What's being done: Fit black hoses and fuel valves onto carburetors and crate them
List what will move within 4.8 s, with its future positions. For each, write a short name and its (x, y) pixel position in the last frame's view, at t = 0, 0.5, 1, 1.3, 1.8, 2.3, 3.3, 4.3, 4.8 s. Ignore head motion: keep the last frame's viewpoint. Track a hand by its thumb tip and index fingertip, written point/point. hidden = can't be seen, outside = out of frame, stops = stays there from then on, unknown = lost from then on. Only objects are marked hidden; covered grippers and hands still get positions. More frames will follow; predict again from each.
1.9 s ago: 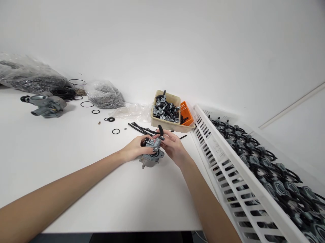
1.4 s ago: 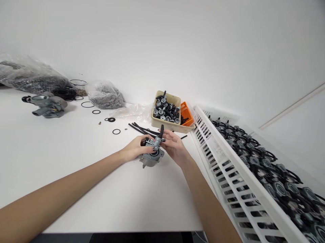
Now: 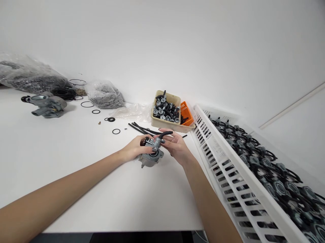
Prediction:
grey metal carburetor: (151, 153) (150, 153) (151, 152) (151, 153) (151, 153) (144, 141) (130, 119) (140, 129) (140, 130)
black rubber hose: hidden hidden hidden hidden hidden (161, 135) (194, 113) (183, 131) (185, 148)
metal valve cap with black elbow: (161, 136) (161, 136) (161, 134) (162, 136) (162, 136) (149, 122) (126, 98) (141, 107) (142, 108)
right hand: (162, 141)/(160, 131) (159, 140)/(157, 130) (159, 139)/(159, 130) (163, 135)/(161, 131) (164, 133)/(161, 131) (167, 138)/(164, 136) (171, 130)/(173, 128) (158, 136)/(159, 137) (154, 139)/(153, 153)

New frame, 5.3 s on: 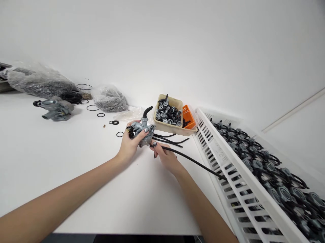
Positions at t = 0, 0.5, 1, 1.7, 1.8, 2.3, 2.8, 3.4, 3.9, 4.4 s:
grey metal carburetor: (144, 134) (142, 135) (140, 134) (147, 137) (148, 138) (152, 142) (151, 144) stops
black rubber hose: (190, 159) (190, 168) (187, 181) (167, 133) (171, 132) (164, 130) (154, 117) (145, 135) stops
metal valve cap with black elbow: (145, 113) (142, 114) (139, 112) (149, 114) (150, 115) (157, 119) (158, 123) (158, 127) stops
left hand: (146, 129)/(140, 123) (146, 130)/(137, 125) (144, 129)/(136, 124) (148, 129)/(150, 131) (148, 129)/(151, 132) (148, 133)/(154, 137) (140, 124)/(156, 136) (141, 127)/(155, 136) (141, 127)/(155, 137) (141, 127)/(152, 136)
right hand: (155, 142)/(158, 156) (154, 143)/(154, 156) (153, 144)/(153, 155) (157, 141)/(165, 147) (156, 142)/(165, 147) (153, 147)/(164, 145) (149, 156)/(167, 149) (149, 156)/(163, 137) (149, 155)/(162, 133) (148, 154)/(162, 133)

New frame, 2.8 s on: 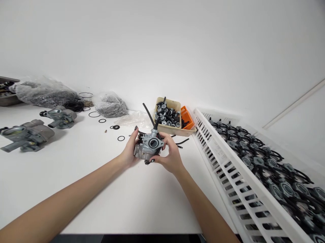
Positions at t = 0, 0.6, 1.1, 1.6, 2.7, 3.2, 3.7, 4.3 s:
black rubber hose: (152, 120) (144, 138) (144, 138) (144, 136) (142, 128) (139, 132) (142, 137) (149, 146)
left hand: (139, 127)/(155, 138) (141, 130)/(154, 138) (140, 130)/(154, 139) (140, 130)/(151, 138) (142, 130)/(151, 139) (142, 133)/(152, 141) (146, 135)/(154, 141) (148, 138)/(154, 138)
right hand: (148, 158)/(166, 150) (149, 158)/(162, 138) (149, 157)/(161, 135) (148, 156)/(161, 135) (147, 157)/(154, 135) (148, 160)/(159, 132) (154, 154)/(164, 127) (159, 144)/(164, 128)

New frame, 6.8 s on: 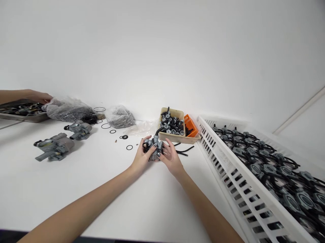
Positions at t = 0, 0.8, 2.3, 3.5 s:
grey metal carburetor: (154, 148) (156, 151) (156, 162) (164, 147)
black rubber hose: (161, 151) (161, 154) (154, 170) (170, 149)
metal valve cap with black elbow: (158, 132) (159, 136) (167, 145) (168, 134)
left hand: (157, 145)/(151, 137) (157, 145)/(155, 139) (147, 139)/(167, 155) (150, 147)/(155, 132)
right hand: (159, 154)/(165, 138) (159, 153)/(163, 142) (177, 143)/(168, 137) (171, 148)/(168, 140)

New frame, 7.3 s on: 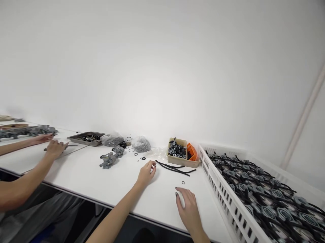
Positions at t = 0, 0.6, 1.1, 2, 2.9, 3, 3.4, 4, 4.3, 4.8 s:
left hand: (155, 167)/(156, 165) (181, 184)/(176, 168) (186, 187)/(178, 168) stops
right hand: (178, 197)/(175, 192) (176, 186)/(178, 172) (174, 187)/(178, 172) (175, 185)/(179, 170) (176, 184)/(181, 170) (176, 184)/(181, 170) (176, 183)/(180, 169) (177, 183)/(180, 170) stops

